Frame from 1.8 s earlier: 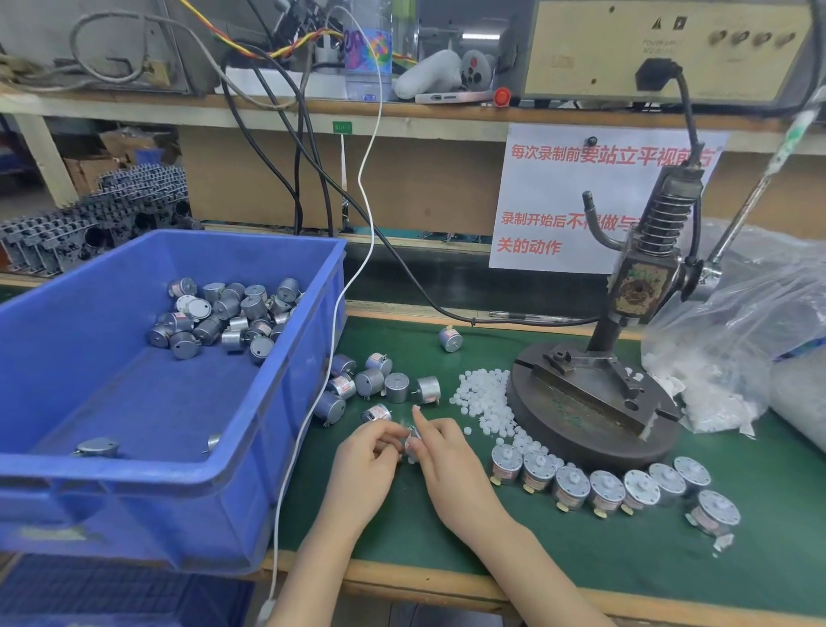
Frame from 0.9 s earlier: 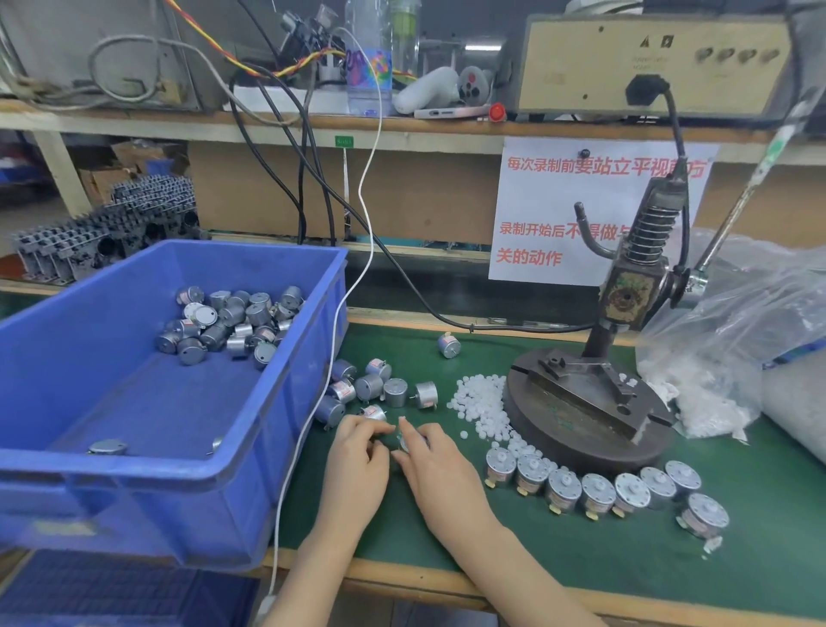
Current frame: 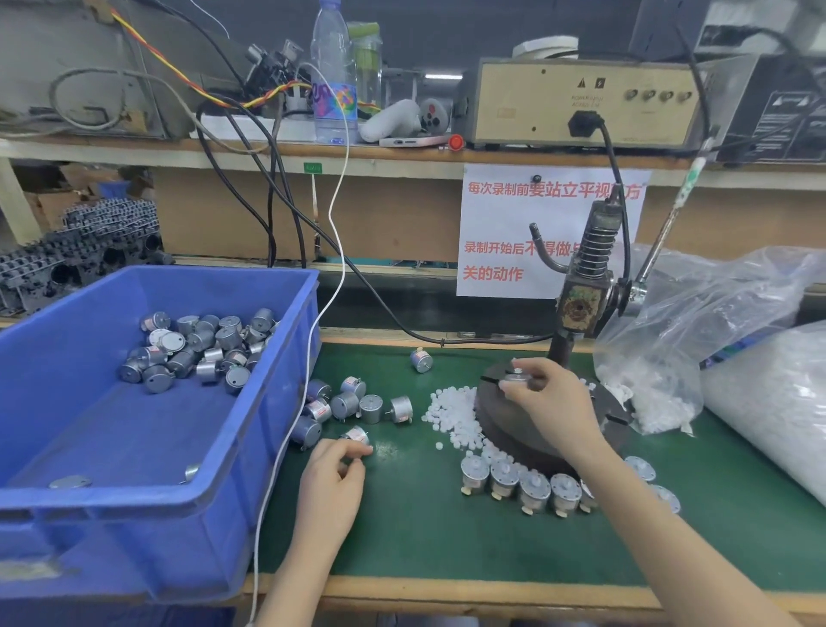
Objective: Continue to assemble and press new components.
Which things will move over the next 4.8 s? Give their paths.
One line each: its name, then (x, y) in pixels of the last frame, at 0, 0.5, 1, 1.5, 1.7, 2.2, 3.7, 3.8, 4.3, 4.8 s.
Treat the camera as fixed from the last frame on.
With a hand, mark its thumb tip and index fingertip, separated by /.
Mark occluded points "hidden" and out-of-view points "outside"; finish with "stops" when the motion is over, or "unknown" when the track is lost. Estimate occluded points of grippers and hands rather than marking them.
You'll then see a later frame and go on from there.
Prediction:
small silver motor: (516, 380) (558, 377) (558, 381) (558, 381) (558, 381) (557, 381) (642, 445) stops
small silver motor: (356, 437) (356, 437) (356, 437) (356, 437) (356, 437) (356, 437) (356, 437) (356, 437) (362, 452) (416, 419)
metal press lever: (672, 213) (672, 213) (677, 209) (717, 244) (714, 253) (679, 209) stops
left hand: (354, 461)/(373, 452) (351, 465)/(375, 453) (355, 462)/(376, 455) (353, 463)/(373, 459) (354, 461)/(375, 458) (357, 466)/(377, 463) (371, 470)/(386, 470) (369, 471)/(385, 468) (343, 456)/(347, 441) (363, 459)/(380, 452)
right hand: (501, 379)/(510, 361) (535, 376)/(569, 354) (631, 298)/(660, 267) (628, 274)/(647, 281) (634, 269)/(645, 280) (555, 382)/(567, 364) (477, 417)/(466, 400) (420, 437)/(407, 407) (359, 463)/(358, 429) (398, 425)/(412, 393)

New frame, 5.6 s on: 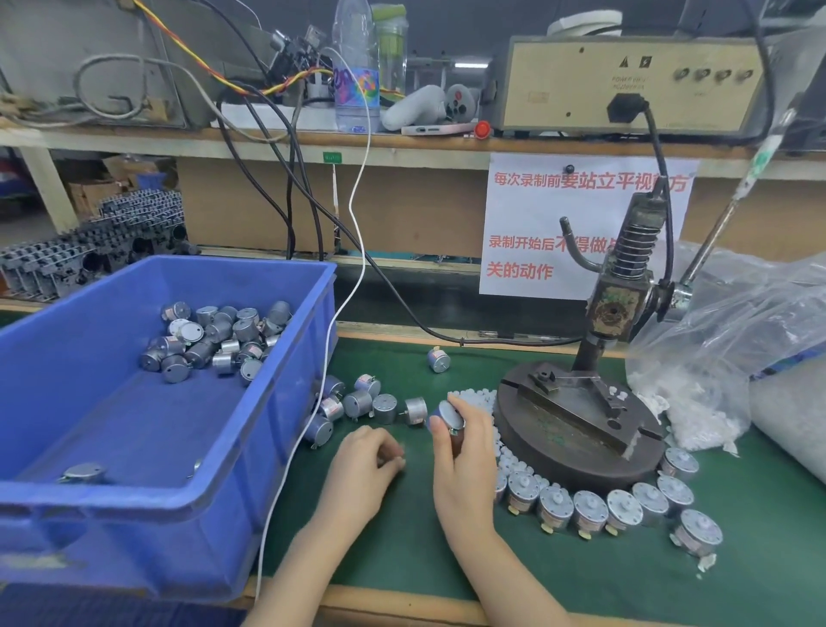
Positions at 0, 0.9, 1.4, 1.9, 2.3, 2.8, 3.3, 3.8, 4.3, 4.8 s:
small silver motor: (449, 419) (392, 457) (401, 451) (410, 448) (392, 463) (541, 400) (588, 391) stops
metal press lever: (733, 204) (733, 204) (733, 204) (733, 204) (733, 204) (733, 204) (733, 204) (733, 204) (770, 255) (737, 199)
left hand: (403, 456)/(401, 458) (373, 447)/(384, 450) (369, 452)/(383, 451) (364, 453)/(378, 440) (370, 456)/(381, 447) (460, 445)/(461, 423) (478, 445)/(473, 443) (477, 448)/(476, 446) (478, 451)/(473, 450) (477, 453)/(469, 455)
right hand: (434, 417)/(443, 395) (396, 443)/(395, 411) (381, 457)/(379, 413) (389, 458)/(373, 423) (414, 469)/(397, 436) (526, 403)/(543, 384) (568, 391)/(592, 382) (637, 336)/(676, 310) (684, 270)/(690, 284) (602, 366)/(597, 364)

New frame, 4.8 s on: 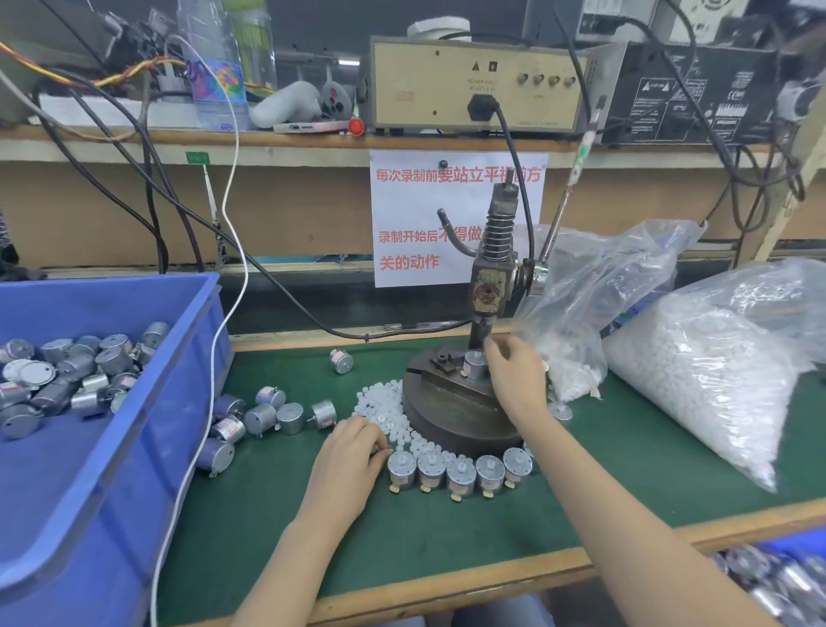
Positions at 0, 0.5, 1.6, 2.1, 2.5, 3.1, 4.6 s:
small silver motor: (474, 365) (500, 372) (574, 426) stops
small silver motor: (324, 414) (324, 414) (324, 414) (324, 414) (325, 412) (327, 442) (308, 481)
left hand: (389, 443)/(381, 446) (388, 442)/(379, 446) (369, 449)/(367, 449) (349, 459)/(354, 453) (345, 460)/(339, 458) (318, 473)/(316, 474) (295, 477)/(304, 471)
right hand: (488, 341)/(486, 340) (485, 368)/(499, 352) (571, 413)/(574, 413) (367, 416)/(364, 416) (321, 416)/(320, 383) (316, 440)/(322, 412) (298, 473)/(297, 425)

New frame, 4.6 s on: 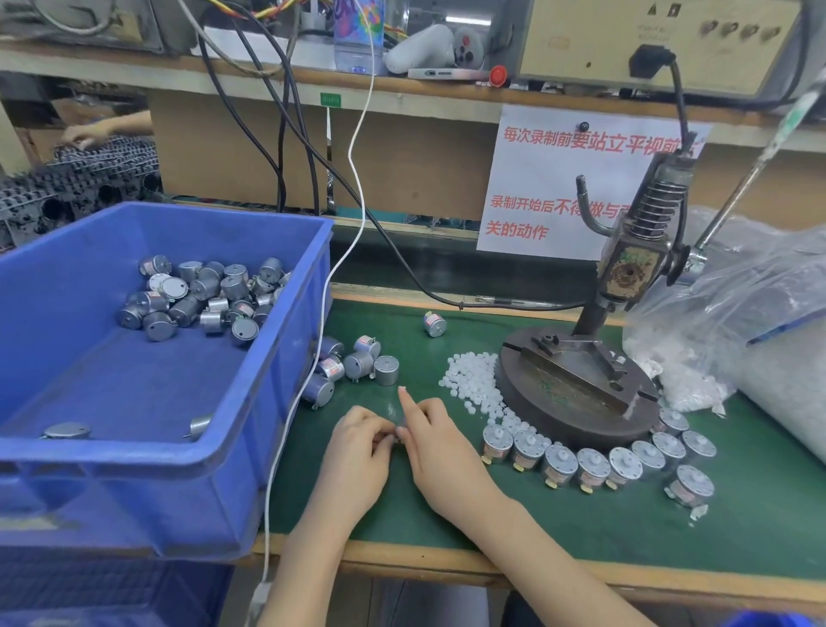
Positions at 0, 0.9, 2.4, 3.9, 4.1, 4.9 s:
small silver motor: (401, 433) (411, 426) (587, 349) (587, 350) (604, 370) (735, 475)
left hand: (388, 426)/(397, 423) (361, 429)/(388, 428) (397, 435)/(405, 434) (427, 421)/(433, 419) stops
right hand: (394, 423)/(396, 378) (405, 415)/(406, 396) (580, 341)/(608, 327) (571, 346)/(586, 335) (581, 366)/(597, 353) (708, 469)/(721, 458)

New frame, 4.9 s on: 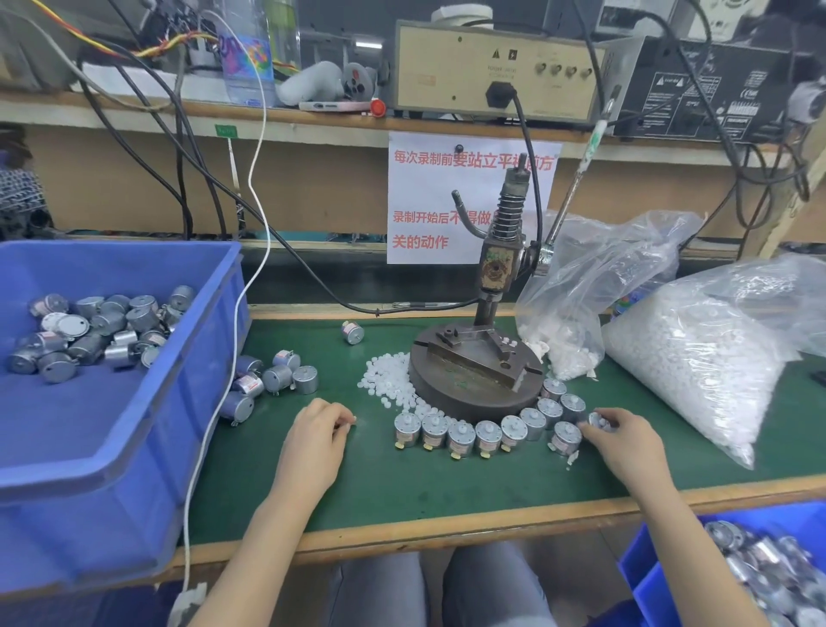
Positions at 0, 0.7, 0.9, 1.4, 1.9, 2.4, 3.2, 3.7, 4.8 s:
small silver motor: (305, 379) (305, 379) (305, 379) (316, 376) (335, 403) (330, 416) (331, 414) (334, 412) (473, 336)
left hand: (343, 420)/(353, 418) (335, 430)/(333, 414) (333, 423)/(325, 418) (329, 423)/(323, 427) (288, 424)/(306, 411) (291, 423)/(309, 417) (282, 423)/(302, 411) (284, 426)/(304, 417) (376, 396)/(379, 385)
right hand: (580, 422)/(592, 412) (333, 392)/(328, 376) (306, 387)/(309, 349) (304, 386)/(322, 368) (328, 400)/(332, 378) (330, 409)/(324, 376) (313, 421)/(306, 382) (315, 418)/(298, 386) (459, 341)/(471, 321)

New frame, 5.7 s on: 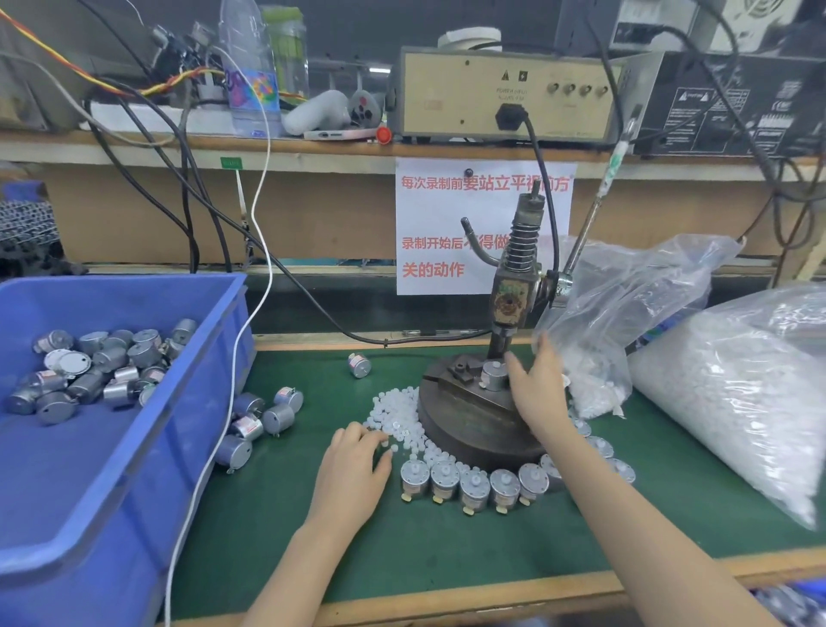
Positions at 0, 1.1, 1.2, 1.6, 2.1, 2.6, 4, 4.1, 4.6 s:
small silver motor: (493, 375) (493, 375) (493, 375) (504, 386) (571, 482) (568, 493) (560, 492) stops
small silver motor: (359, 365) (359, 365) (359, 365) (359, 365) (359, 365) (359, 365) (362, 391) (362, 393) (343, 464)
left hand: (386, 441)/(388, 427) (389, 439)/(386, 436) (390, 437)/(387, 436) (387, 438)/(385, 439) (381, 445)/(381, 446) (345, 453)/(351, 452) (324, 443)/(330, 451) (324, 445)/(330, 454) (317, 446)/(324, 456)
right hand: (507, 356)/(540, 327) (536, 333)/(563, 308) (508, 350)/(525, 332) (486, 388)/(500, 372) (546, 492)/(556, 469) (536, 499)/(554, 453) (361, 377)/(367, 352) (346, 394)/(359, 367) (338, 458)/(332, 435)

